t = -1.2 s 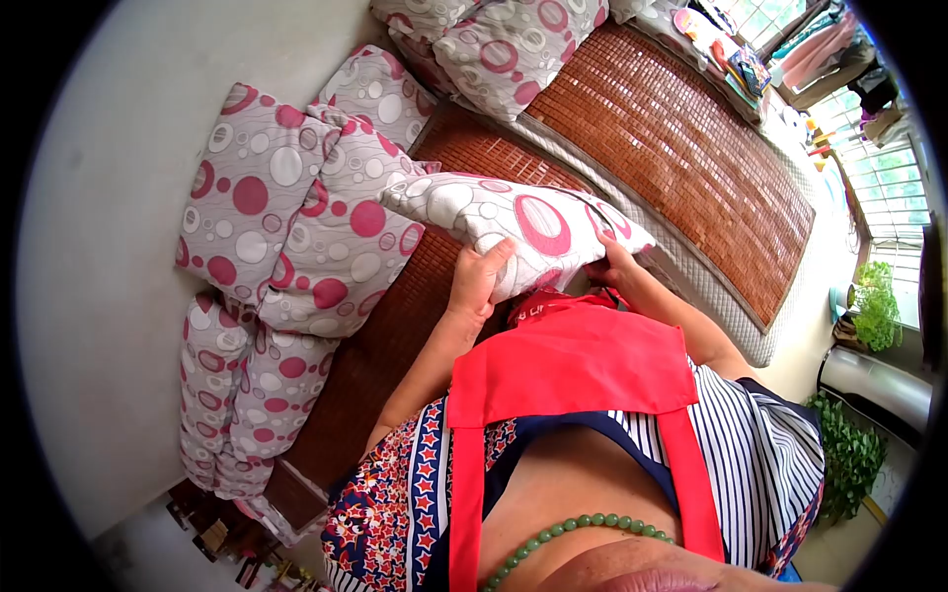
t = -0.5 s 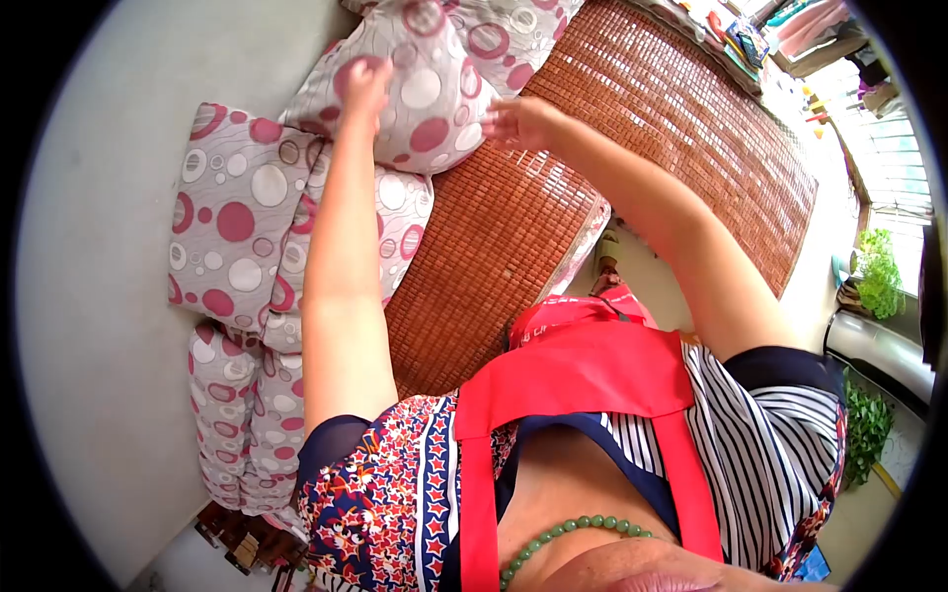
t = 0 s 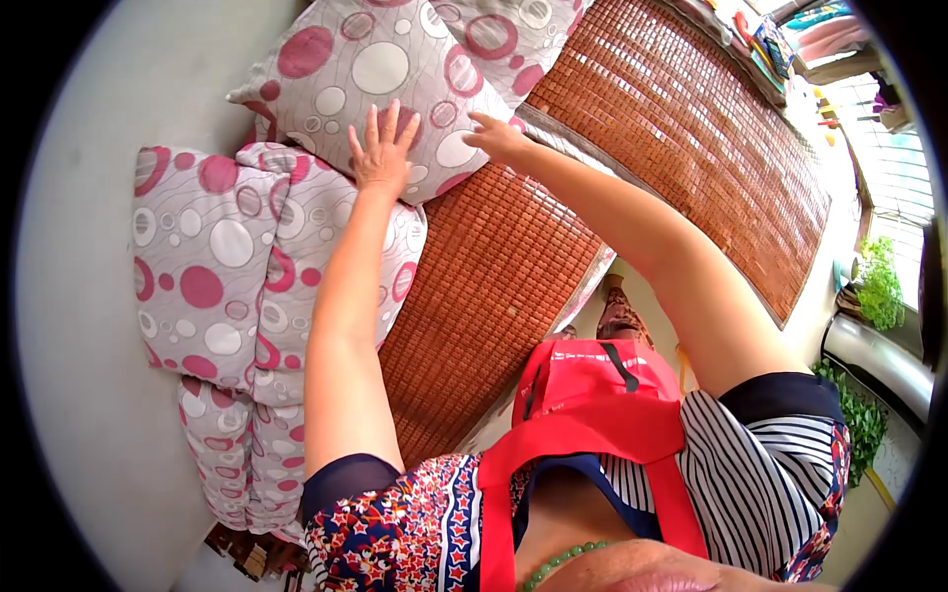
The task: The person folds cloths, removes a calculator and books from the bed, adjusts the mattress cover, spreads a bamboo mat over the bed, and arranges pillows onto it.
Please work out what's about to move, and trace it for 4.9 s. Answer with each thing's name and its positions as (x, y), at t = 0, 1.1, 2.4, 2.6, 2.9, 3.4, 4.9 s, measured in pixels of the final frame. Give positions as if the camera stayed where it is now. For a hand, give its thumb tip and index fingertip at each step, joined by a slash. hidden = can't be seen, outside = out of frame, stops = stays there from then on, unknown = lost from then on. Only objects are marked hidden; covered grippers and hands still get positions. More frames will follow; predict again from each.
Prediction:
pink circle-patterned throw pillow: (373, 89) (400, 113) stops
left hand: (406, 165)/(418, 116) (537, 326)/(532, 294) (615, 465)/(621, 453) (604, 480)/(615, 471) (557, 503)/(562, 497) (542, 518)/(546, 513) (533, 552)/(536, 548)
right hand: (461, 138)/(470, 116) (591, 297)/(587, 296) (632, 455)/(626, 451) (622, 468)/(615, 463) (566, 493)/(562, 489) (553, 511)/(548, 509) (542, 562)/(541, 553)

